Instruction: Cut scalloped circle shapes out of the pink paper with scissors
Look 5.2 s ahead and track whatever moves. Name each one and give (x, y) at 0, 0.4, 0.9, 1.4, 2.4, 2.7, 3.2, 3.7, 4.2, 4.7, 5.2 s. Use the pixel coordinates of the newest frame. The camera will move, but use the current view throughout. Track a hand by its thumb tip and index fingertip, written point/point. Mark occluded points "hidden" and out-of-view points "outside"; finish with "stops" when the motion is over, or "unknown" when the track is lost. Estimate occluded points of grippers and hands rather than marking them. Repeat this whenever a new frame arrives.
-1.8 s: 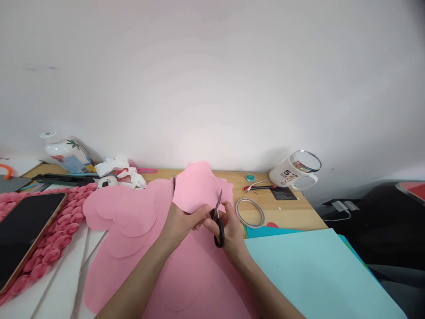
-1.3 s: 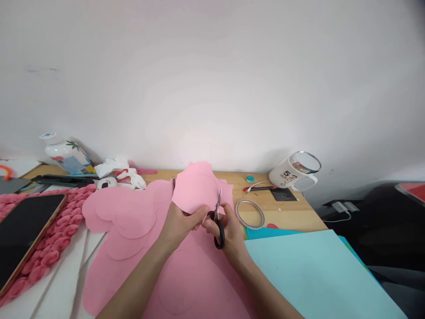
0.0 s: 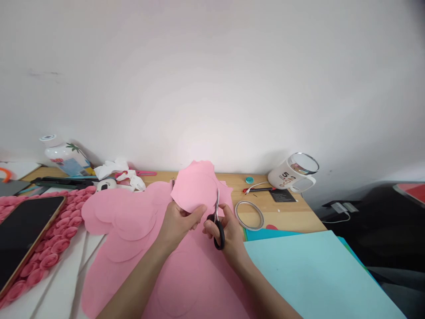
right hand: (205, 222)/(212, 210) (205, 222)/(213, 211) (203, 222)/(213, 211) (200, 224)/(215, 217) (202, 223)/(221, 221) (204, 221)/(222, 222) (203, 221)/(220, 222) (204, 222)/(221, 222) (201, 223)/(219, 220) (202, 221)/(216, 208) (202, 221)/(214, 207)

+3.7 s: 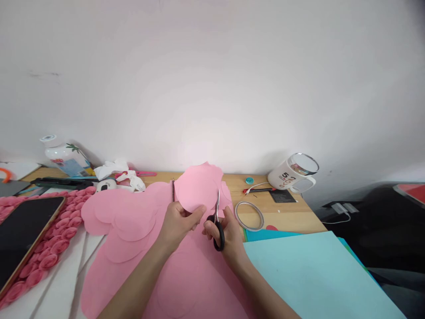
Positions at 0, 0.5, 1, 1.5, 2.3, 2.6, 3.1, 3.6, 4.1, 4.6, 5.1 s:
left hand: (204, 209)/(192, 225) (204, 206)/(197, 224) (207, 212)/(194, 228) (204, 213)/(195, 227) (204, 209)/(194, 226) (205, 209)/(197, 223) (207, 207)/(203, 224) (206, 211)/(197, 227) (206, 211)/(198, 225) (205, 209)/(195, 224) (204, 208)/(194, 225)
right hand: (204, 222)/(221, 222) (201, 223)/(218, 221) (202, 222)/(216, 208) (201, 222)/(214, 208) stops

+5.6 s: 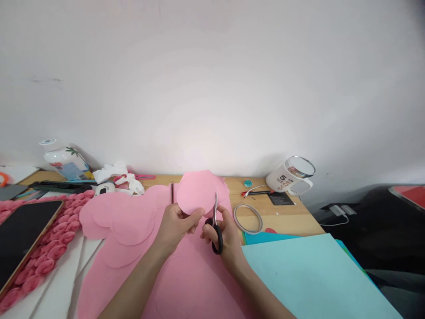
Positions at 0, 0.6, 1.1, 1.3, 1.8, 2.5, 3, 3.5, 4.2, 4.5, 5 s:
right hand: (205, 228)/(211, 211) (201, 226)/(211, 213) (201, 225)/(212, 213) (203, 225)/(212, 212) (205, 225)/(212, 212) (198, 228)/(208, 216) (202, 226)/(212, 220) (202, 227)/(214, 221) (201, 226)/(211, 218) (201, 226)/(211, 217) (201, 225)/(209, 213)

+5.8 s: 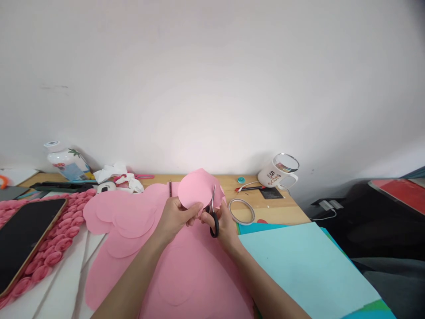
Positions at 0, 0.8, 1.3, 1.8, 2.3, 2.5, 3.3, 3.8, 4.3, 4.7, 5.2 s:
left hand: (202, 206)/(196, 219) (203, 205)/(196, 220) (201, 205)/(194, 217) (200, 203)/(193, 217) (201, 205)/(194, 221) (203, 205)/(196, 222) (202, 203)/(192, 220) (200, 205)/(190, 217) (200, 207)/(189, 218) (200, 206)/(189, 217) (200, 206)/(186, 215)

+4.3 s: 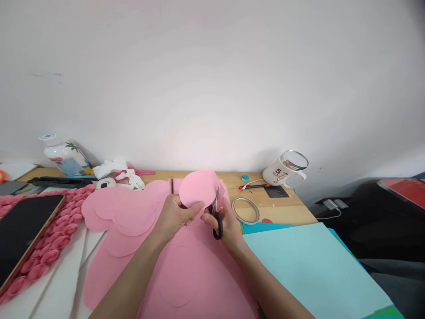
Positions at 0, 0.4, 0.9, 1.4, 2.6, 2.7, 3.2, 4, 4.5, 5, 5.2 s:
pink paper piece: (198, 189) (198, 188) (197, 188) (198, 187) (194, 189) (193, 188) (190, 189) (185, 183) (186, 184) (193, 191) (194, 191)
black-handled scissors: (216, 213) (216, 212) (217, 211) (217, 211) (212, 213) (213, 213) (209, 218) (206, 219) (210, 217) (215, 214) (214, 215)
left hand: (202, 205)/(191, 217) (203, 205)/(191, 216) (202, 204)/(188, 214) (202, 202)/(189, 213) (201, 198)/(200, 215) (201, 197)/(200, 214) (194, 195)/(195, 213) (193, 191)/(192, 197) (195, 192)/(194, 191) (202, 198)/(198, 200) (201, 199)/(197, 208)
right hand: (202, 215)/(210, 202) (204, 212)/(210, 204) (204, 212)/(211, 204) (204, 213)/(213, 204) (197, 216)/(206, 209) (198, 217)/(207, 210) (195, 221)/(201, 215) (195, 224)/(197, 216) (199, 222)/(200, 218) (204, 218)/(206, 217) (203, 218)/(205, 218)

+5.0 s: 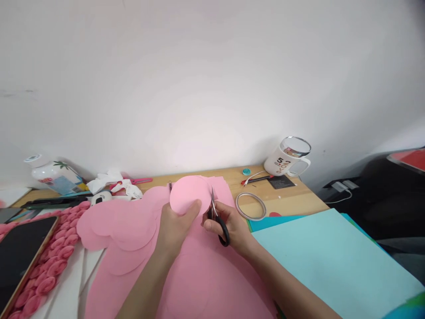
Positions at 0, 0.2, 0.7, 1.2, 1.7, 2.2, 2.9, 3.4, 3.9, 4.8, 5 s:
left hand: (201, 202)/(197, 204) (200, 203)/(197, 213) (200, 205)/(199, 219) (200, 204)/(197, 220) (199, 203)/(197, 215) (198, 202)/(197, 215) (198, 200)/(198, 212) (202, 202)/(199, 217) (202, 208)/(194, 222) stops

